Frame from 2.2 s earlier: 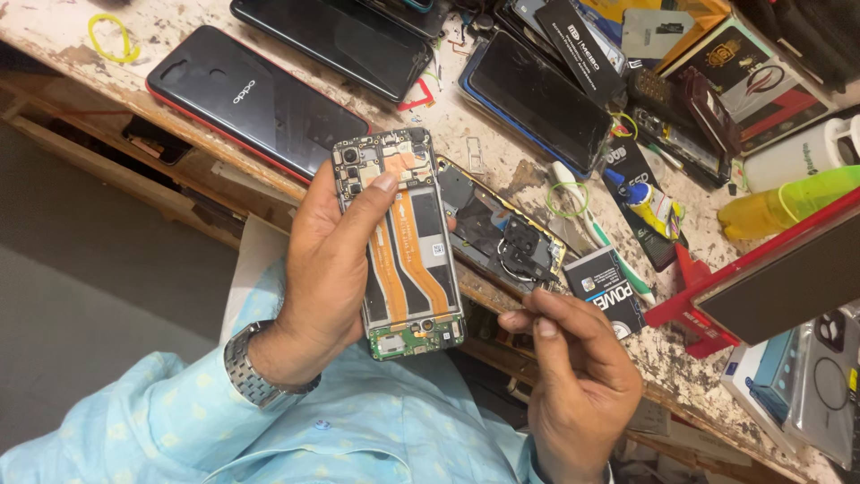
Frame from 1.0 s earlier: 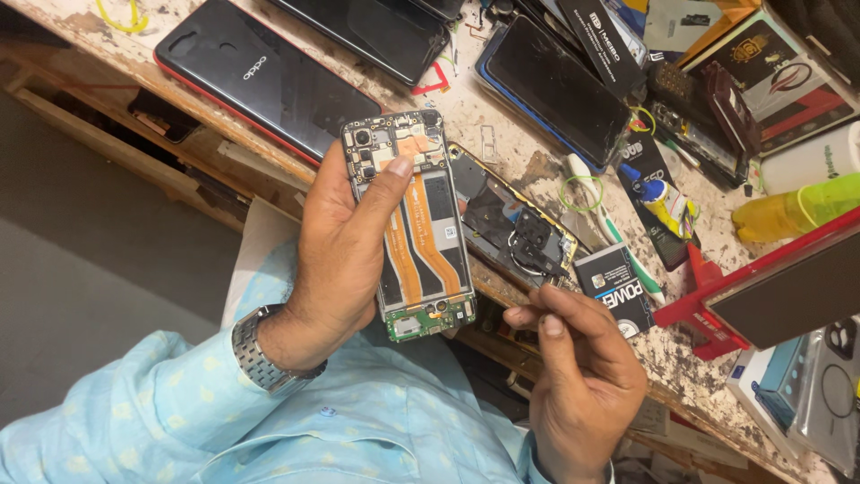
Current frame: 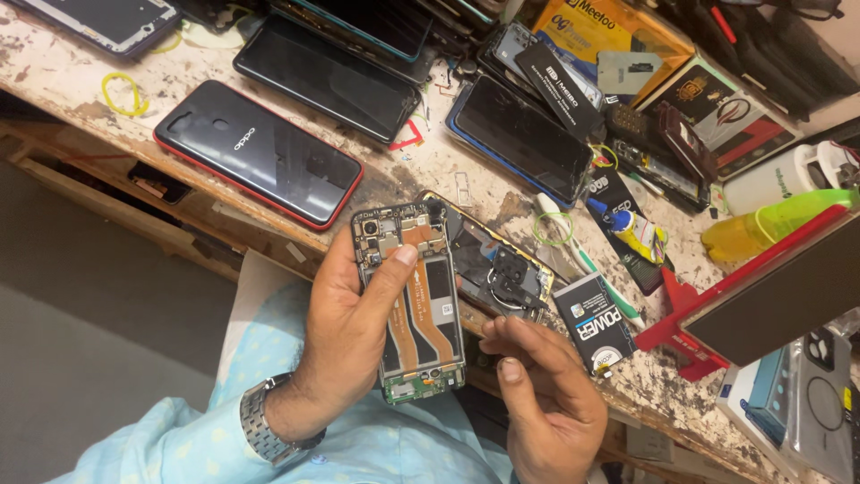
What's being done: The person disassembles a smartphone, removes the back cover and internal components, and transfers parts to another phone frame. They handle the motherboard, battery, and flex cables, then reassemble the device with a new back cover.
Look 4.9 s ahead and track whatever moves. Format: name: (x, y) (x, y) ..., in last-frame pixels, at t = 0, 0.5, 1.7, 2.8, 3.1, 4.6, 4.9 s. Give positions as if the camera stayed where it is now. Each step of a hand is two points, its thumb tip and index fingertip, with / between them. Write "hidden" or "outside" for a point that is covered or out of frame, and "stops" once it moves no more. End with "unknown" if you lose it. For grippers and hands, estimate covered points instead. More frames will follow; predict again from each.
opened smartphone with orange flex cables: (410, 302) (428, 325) (450, 349) (458, 347) (458, 345) (445, 336) (414, 330)
left hand: (404, 254)/(414, 231) (426, 278)/(434, 258) (460, 305)/(470, 277) (471, 318)/(471, 289) (472, 318)/(472, 289) (454, 328)/(451, 285) (421, 302)/(419, 267)
right hand: (506, 363)/(515, 327) (542, 310)/(554, 273) (520, 288)/(520, 267) (521, 298)/(524, 275) (523, 301)/(526, 274) (499, 297)/(502, 273) (525, 261)/(514, 241)

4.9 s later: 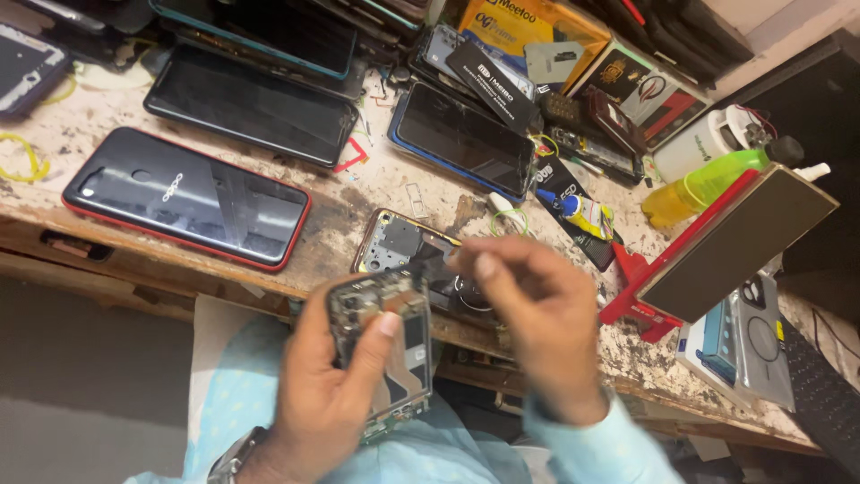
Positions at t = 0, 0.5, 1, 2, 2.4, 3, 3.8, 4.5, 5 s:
opened smartphone with orange flex cables: (384, 352) (334, 337) (330, 329) (334, 350) (339, 362) (337, 361) (326, 357) (304, 357) (314, 363)
gold-edged phone mid-frame: (427, 255) (427, 255) (427, 255) (466, 277) (466, 278) (463, 274) (483, 275) (493, 280) (483, 279)
left hand: (387, 322)/(380, 287) (324, 302)/(318, 271) (317, 296)/(310, 268) (334, 301)/(331, 271) (345, 314)/(342, 264) (343, 314)/(346, 268) (353, 324)/(341, 280) (347, 314)/(353, 273) (342, 316)/(364, 270)
right hand: (484, 266)/(471, 247) (475, 231)/(461, 211) (508, 317)/(509, 294) (509, 350)/(522, 335) (513, 349)/(524, 336) (530, 327)/(535, 321) (540, 326)/(546, 317) (542, 323)/(530, 303) (479, 319)/(486, 269)

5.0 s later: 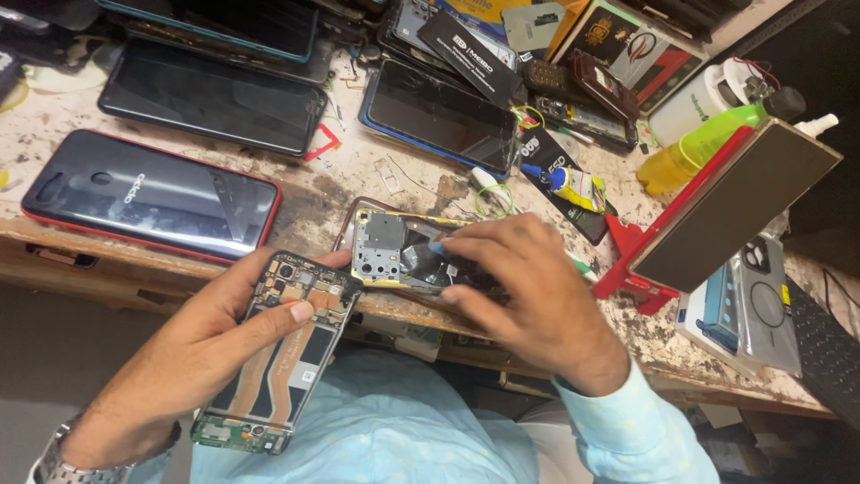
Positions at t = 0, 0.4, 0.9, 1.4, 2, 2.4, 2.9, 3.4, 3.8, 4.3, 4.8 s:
opened smartphone with orange flex cables: (278, 354) (276, 357) (265, 364) (269, 366) (264, 369) (270, 366) (265, 372) (243, 371) (274, 369) (259, 350) (335, 353)
gold-edged phone mid-frame: (427, 255) (423, 259) (420, 235) (432, 243) (433, 239) (422, 234) (431, 231) (440, 223) (432, 227) (446, 221) (466, 216)
white and yellow phone back cover: (419, 273) (419, 273) (419, 273) (419, 273) (419, 273) (419, 273) (419, 273) (420, 244) (408, 237) (417, 239) (428, 210)
brown translucent phone case: (414, 276) (414, 276) (414, 276) (414, 276) (414, 276) (414, 276) (414, 276) (384, 257) (370, 252) (361, 255) (373, 241)
left hand: (305, 305)/(328, 256) (318, 318)/(348, 252) (307, 332)/(337, 261) (306, 329)/(323, 268) (305, 330)/(323, 260) (307, 328)/(321, 266) (300, 342)/(323, 269) (295, 328)/(311, 244) (344, 325)/(364, 225) (292, 303)/(298, 217) (379, 319)/(393, 243)
right hand: (448, 299)/(452, 246) (415, 303)/(426, 287) (437, 266)/(445, 263) (454, 256)/(458, 259) (462, 257)/(465, 258) (454, 261)/(458, 258) (456, 265)/(462, 258) (480, 259)/(484, 253) (470, 263)/(475, 254) (467, 271)/(483, 258) (460, 279)/(491, 263)

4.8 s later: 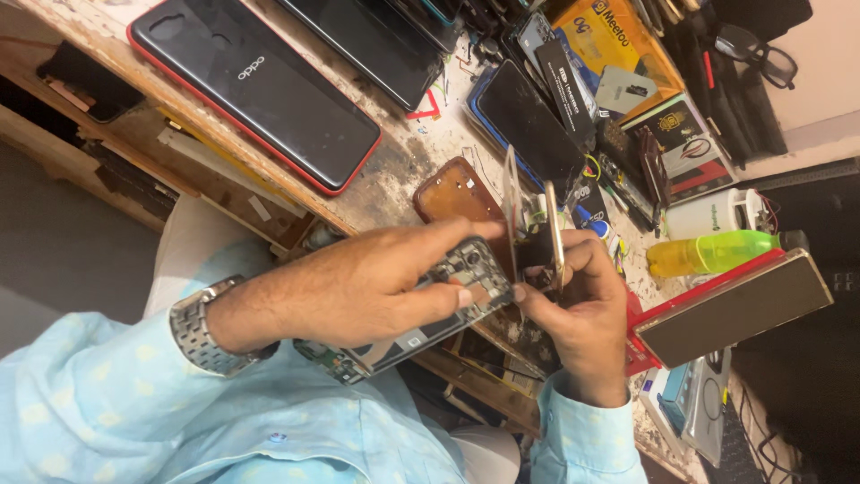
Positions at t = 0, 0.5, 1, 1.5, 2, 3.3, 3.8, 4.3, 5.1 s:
opened smartphone with orange flex cables: (403, 312) (367, 329) (334, 321) (340, 322) (343, 322) (412, 290) (336, 310) (335, 301) (389, 312)
gold-edged phone mid-frame: (554, 235) (580, 228) (604, 225) (609, 229) (620, 234) (505, 237) (488, 219) (484, 223) (512, 220)
white and yellow phone back cover: (513, 215) (525, 209) (544, 210) (547, 212) (558, 213) (473, 228) (478, 233) stops
left hand: (472, 297)/(490, 232) (409, 318)/(450, 246) (382, 304)/(427, 226) (373, 305)/(418, 232) (379, 303)/(423, 234) (427, 293)/(437, 232) (361, 292)/(376, 244) (370, 268)/(386, 220) (429, 297)/(450, 228)
right hand: (517, 289)/(557, 285) (530, 270)/(565, 255) (549, 273)/(576, 228) (549, 273)/(576, 226) (555, 274)/(584, 221) (501, 286)/(534, 279) (483, 279)/(504, 257) (532, 297)/(540, 270) (587, 260)/(589, 246)

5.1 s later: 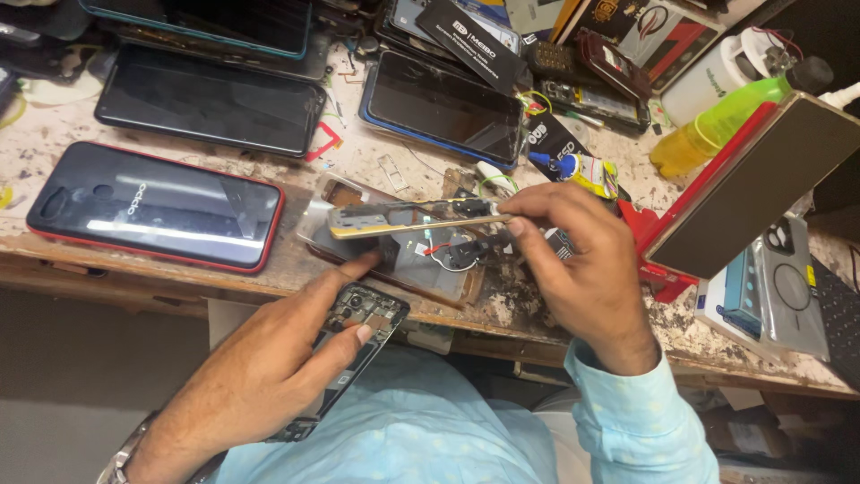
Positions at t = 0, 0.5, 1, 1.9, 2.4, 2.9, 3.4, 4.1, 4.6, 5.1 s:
opened smartphone with orange flex cables: (333, 363) (328, 369) (320, 370) (323, 363) (307, 359) (312, 358) (312, 351) (322, 333) (329, 345) (313, 358)
gold-edged phone mid-frame: (419, 219) (442, 217) (424, 222) (425, 216) (416, 222) (420, 217) (421, 215) (438, 235) (408, 241) (386, 230)
left hand: (365, 332)/(370, 253) (361, 334)/(357, 267) (358, 338)/(358, 256) (360, 325)/(371, 255) (309, 284)/(342, 227) (321, 300)/(347, 246) (340, 306)/(352, 244) (338, 303)/(339, 237) (346, 328)/(330, 262) (343, 318)/(336, 249)
right hand: (515, 221)/(510, 207) (531, 205)/(524, 185) (519, 214)/(513, 198) (523, 208)/(519, 191) (513, 242)/(509, 219) (514, 238)/(514, 219) (516, 230)/(514, 215) (531, 246)/(527, 230) (481, 298)/(481, 276) (400, 292)/(392, 217)

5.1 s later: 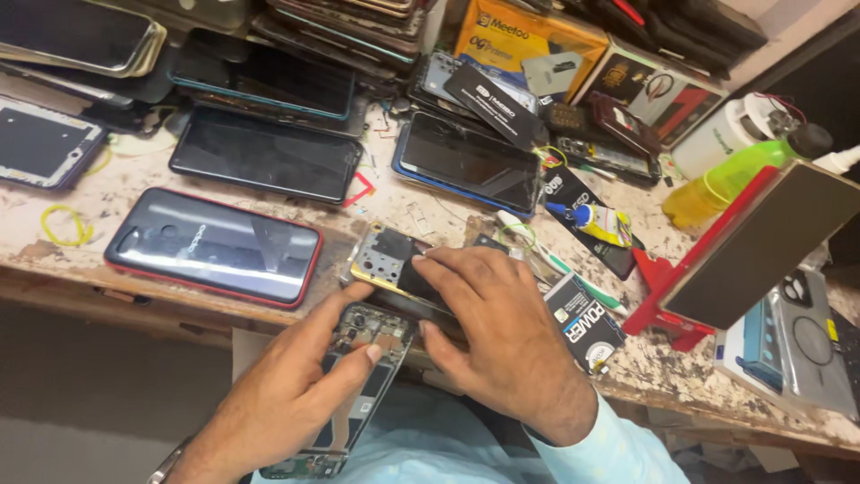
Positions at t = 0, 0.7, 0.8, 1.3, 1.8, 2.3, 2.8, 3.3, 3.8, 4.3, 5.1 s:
opened smartphone with orange flex cables: (343, 393) (322, 402) (321, 402) (318, 407) (320, 405) (326, 403) (327, 402) (347, 392) (343, 388) (340, 391) (324, 402)
gold-edged phone mid-frame: (417, 272) (402, 261) (401, 250) (441, 230) (488, 208) (526, 205) (566, 191) (607, 173) (619, 177) (561, 171) (397, 242)
left hand: (373, 355)/(367, 288) (366, 366)/(373, 277) (362, 366)/(370, 282) (361, 368)/(367, 281) (358, 369)/(369, 279) (366, 366)/(376, 279) (368, 365)/(373, 277) (367, 363)/(375, 278) (368, 355)/(374, 286) (365, 360)/(373, 284) (361, 364)/(366, 283)
right hand: (428, 331)/(423, 260) (406, 290)/(395, 246) (417, 272)/(407, 238) (444, 219)/(441, 203) (490, 195)/(490, 186) (528, 180)/(522, 176) (574, 166)/(569, 155) (619, 153)/(614, 149) (638, 150)/(629, 138) (609, 120)/(586, 127) (426, 248)/(405, 229)

